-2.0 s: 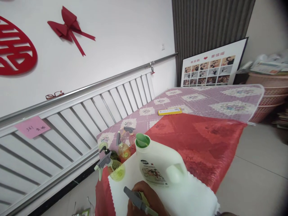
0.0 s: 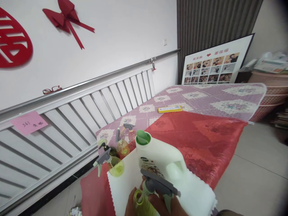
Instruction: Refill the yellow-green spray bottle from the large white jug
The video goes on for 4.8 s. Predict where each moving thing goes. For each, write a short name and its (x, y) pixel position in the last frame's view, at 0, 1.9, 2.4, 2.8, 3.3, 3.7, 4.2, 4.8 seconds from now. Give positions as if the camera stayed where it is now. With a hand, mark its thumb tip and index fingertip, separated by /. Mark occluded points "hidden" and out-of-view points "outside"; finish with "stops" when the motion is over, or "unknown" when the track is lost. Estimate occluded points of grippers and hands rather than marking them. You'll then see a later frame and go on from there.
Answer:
large white jug with green spout: (160, 161) (160, 161) (161, 161) (161, 160) (161, 160) (160, 163) (155, 167) (176, 183)

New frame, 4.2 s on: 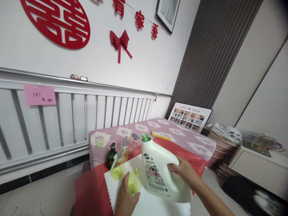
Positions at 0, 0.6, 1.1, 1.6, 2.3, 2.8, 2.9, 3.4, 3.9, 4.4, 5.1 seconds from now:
large white jug with green spout: (163, 172) (179, 184) (183, 188) (182, 186) (183, 185) (182, 184) (182, 184) (182, 181) stops
right hand: (171, 165)/(169, 163) (188, 171)/(181, 168) (190, 174)/(183, 171) (187, 171)/(179, 167) (184, 168)/(177, 166) (184, 167)/(176, 165) (184, 167)/(176, 165) (183, 165)/(177, 163) stops

